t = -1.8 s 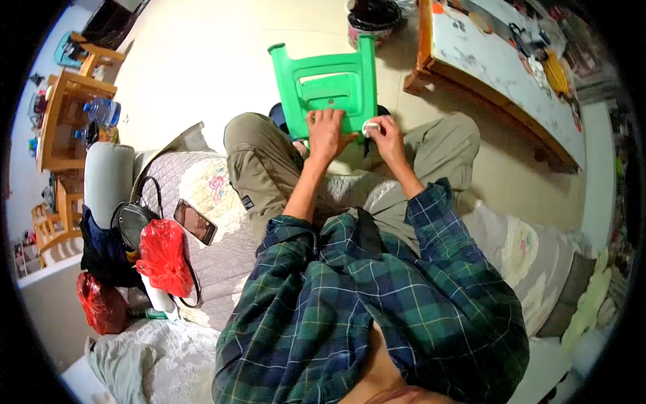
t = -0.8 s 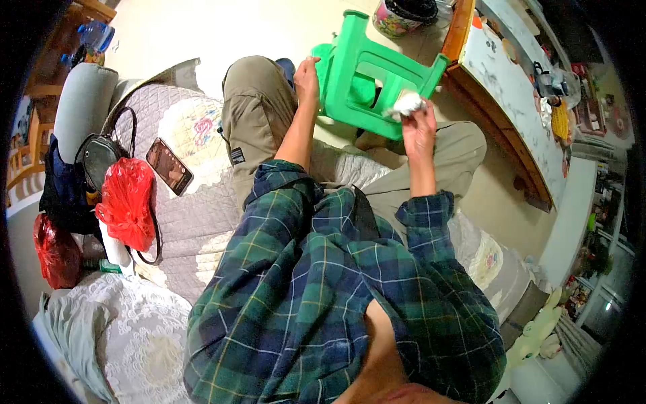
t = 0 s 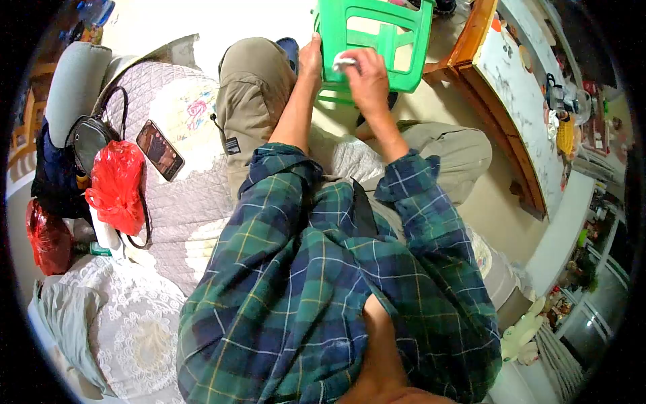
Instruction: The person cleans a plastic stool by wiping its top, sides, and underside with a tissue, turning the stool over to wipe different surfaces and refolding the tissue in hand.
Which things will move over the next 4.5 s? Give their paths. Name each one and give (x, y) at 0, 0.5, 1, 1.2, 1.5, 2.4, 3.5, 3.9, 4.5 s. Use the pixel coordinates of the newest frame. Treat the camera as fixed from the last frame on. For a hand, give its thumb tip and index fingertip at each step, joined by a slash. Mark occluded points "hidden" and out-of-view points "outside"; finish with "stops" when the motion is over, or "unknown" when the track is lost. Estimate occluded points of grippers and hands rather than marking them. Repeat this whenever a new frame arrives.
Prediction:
green plastic stool: (376, 38) (360, 37) (356, 32) (351, 32) (353, 32) (359, 35) (368, 40) (368, 44) (364, 50)
white tissue: (343, 63) (338, 23) outside outside outside hidden (368, 69) (369, 77) (349, 65)
left hand: (315, 32)/(328, 46) (313, 32)/(320, 52) (313, 31)/(318, 53) (311, 32)/(315, 53) (312, 32)/(317, 52) (312, 34)/(319, 54) (314, 36)/(319, 55) (314, 37)/(322, 53) (311, 37)/(322, 47)
right hand: (347, 67)/(346, 59) outside outside outside (326, 4)/outside outside (372, 74)/(370, 52) (378, 67)/(374, 66) (351, 71)/(351, 68)

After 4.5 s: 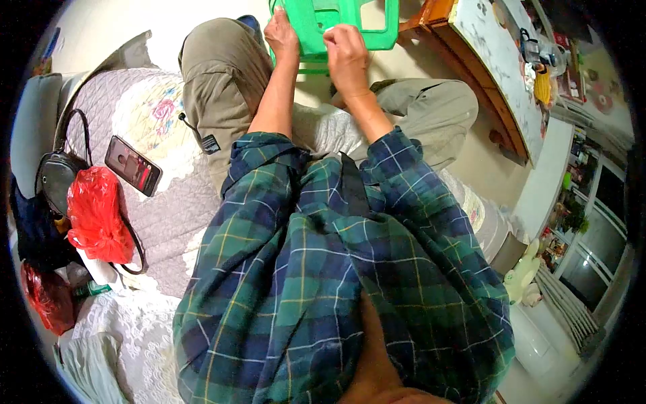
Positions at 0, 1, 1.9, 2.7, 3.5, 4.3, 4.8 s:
green plastic stool: (338, 16) (338, 21) (335, 27) (334, 28) (338, 31) (364, 20) (369, 19)
white tissue: (328, 33) (383, 34) (333, 35) (344, 47) (378, 49) (328, 40) (328, 19)
left hand: (279, 9)/(291, 19) (278, 12)/(291, 23) (279, 14)/(287, 22) (279, 16)/(288, 25) (279, 12)/(289, 24) (285, 1)/outside (313, 48)/(312, 29)
right hand: (331, 40)/(330, 37) (383, 35)/(384, 29) (336, 37)/(335, 35) (348, 45)/(347, 41) (378, 46)/(378, 45) (331, 39)/(333, 31) (331, 20)/(330, 20)

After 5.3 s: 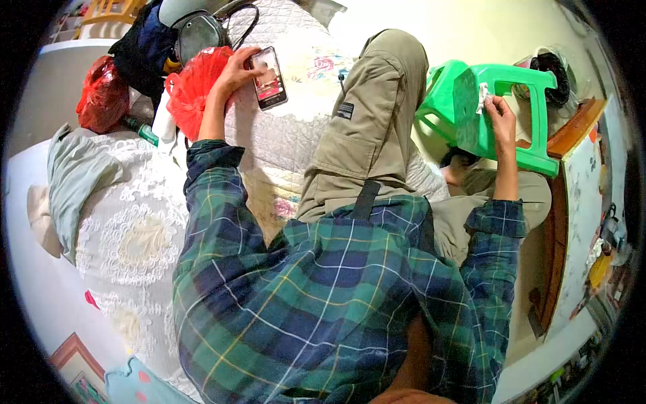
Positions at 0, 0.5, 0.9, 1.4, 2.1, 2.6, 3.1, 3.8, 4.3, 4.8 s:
green plastic stool: (503, 113) (502, 115) (501, 118) (514, 114) (508, 108) (510, 111) (510, 111) (507, 113) (510, 116) (517, 117)
white tissue: (482, 97) (481, 99) (482, 101) (477, 101) (474, 75) (489, 73) hidden hidden hidden hidden
left hand: (263, 70)/(257, 47) (264, 74)/(255, 47) (245, 57)/(251, 51) (326, 44)/(329, 24) (472, 72)/(468, 68) (485, 67)/(485, 63) (485, 68)/(482, 67) (486, 109)/(490, 105) (482, 73)/(481, 71) (489, 97)/(491, 94)
right hand: (486, 100)/(484, 100) (484, 101)/(483, 100) (486, 103)/(484, 102) (482, 99)/(483, 98) (504, 82)/(484, 82) (512, 77)/(485, 77) (513, 80)/(480, 73) (521, 81)/(481, 75) (489, 138)/(495, 114) (487, 128)/(498, 117)

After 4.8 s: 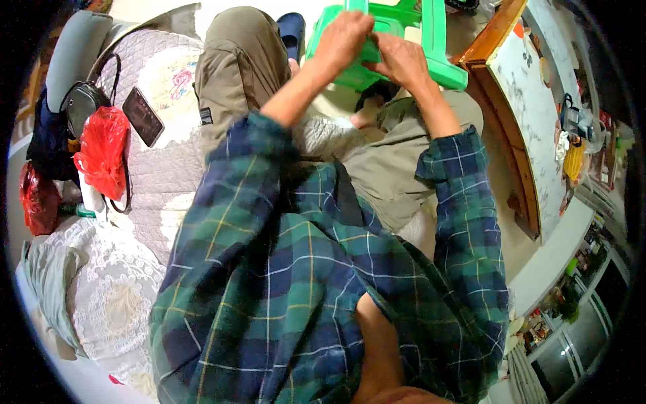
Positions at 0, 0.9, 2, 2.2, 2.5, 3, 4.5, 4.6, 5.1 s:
green plastic stool: (404, 35) (399, 30) (386, 33) (385, 32) (386, 34) (385, 34) (386, 28) (384, 30) (380, 29)
left hand: (360, 27)/(362, 23) outside outside outside outside (417, 17)/(416, 19) outside (412, 10)/(415, 10) (416, 33)/(424, 30)
right hand: (372, 60)/(380, 44) (370, 58)/(380, 40) (364, 72)/(366, 48) (363, 72)/(369, 52) (362, 72)/(366, 50) (360, 76)/(369, 57) (355, 71)/(360, 45) stops

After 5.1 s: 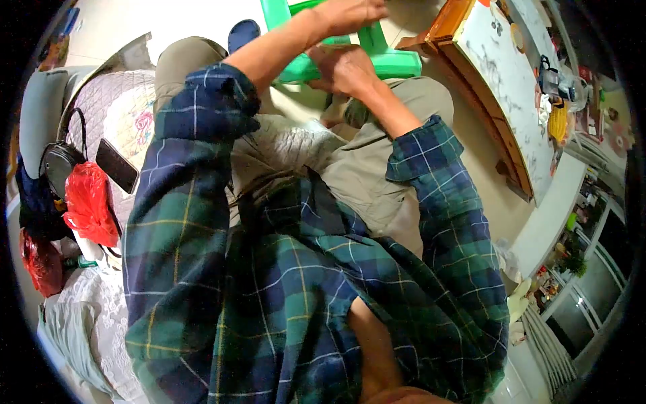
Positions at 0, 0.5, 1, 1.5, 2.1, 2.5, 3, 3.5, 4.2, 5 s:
green plastic stool: (333, 28) (337, 26) (328, 23) (328, 23) (328, 23) (320, 21) (323, 18) (325, 24) (331, 22) (327, 19)
white tissue: hidden hidden (326, 17) (324, 33) (295, 48) (351, 56) (374, 40) outside outside outside
left hand: (372, 26)/(381, 20) outside (317, 11)/(322, 5) (283, 29)/(292, 26) (270, 30)/(271, 29) (317, 68)/(309, 48) (330, 61)/(332, 45) (331, 61)/(336, 44) (329, 66)/(336, 47) (334, 65)/(339, 53)
right hand: (312, 81)/(314, 55) (311, 80)/(315, 54) (349, 36)/(346, 26) (364, 41)/(359, 38) (318, 60)/(315, 61) (362, 48)/(362, 41) (372, 36)/(381, 32) outside outside outside

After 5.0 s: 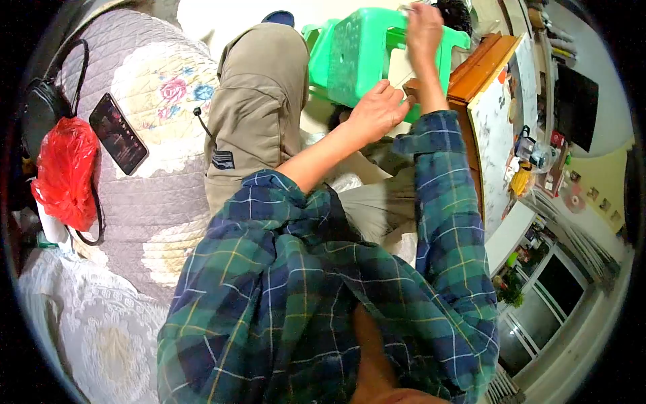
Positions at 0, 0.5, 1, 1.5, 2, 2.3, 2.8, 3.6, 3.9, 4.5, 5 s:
green plastic stool: (392, 61) (396, 72) (393, 68) (385, 66) (395, 82) (397, 87) (408, 94) (371, 65) (372, 65) (377, 61) (373, 58)
white tissue: (407, 10) (373, 59) (378, 57) (364, 32) (371, 48) (384, 81) (401, 135) (423, 100) (450, 62) (438, 74) (447, 50)
left hand: (396, 113)/(403, 105) (401, 115)/(410, 105) (397, 115)/(405, 109) (393, 119)/(398, 111) (391, 119)/(389, 111) (403, 65)/(399, 56) (385, 81)/(393, 72) (378, 109)/(379, 108) stops
right hand: (412, 12)/(414, 7) (377, 56)/(378, 50) (374, 52)/(380, 51) (364, 31)/(372, 29) (371, 48)/(375, 42) (376, 59)/(377, 48) (397, 139)/(403, 136) (422, 100)/(427, 102) (446, 60)/(453, 65) (433, 73)/(438, 73) (447, 51)/(448, 51)

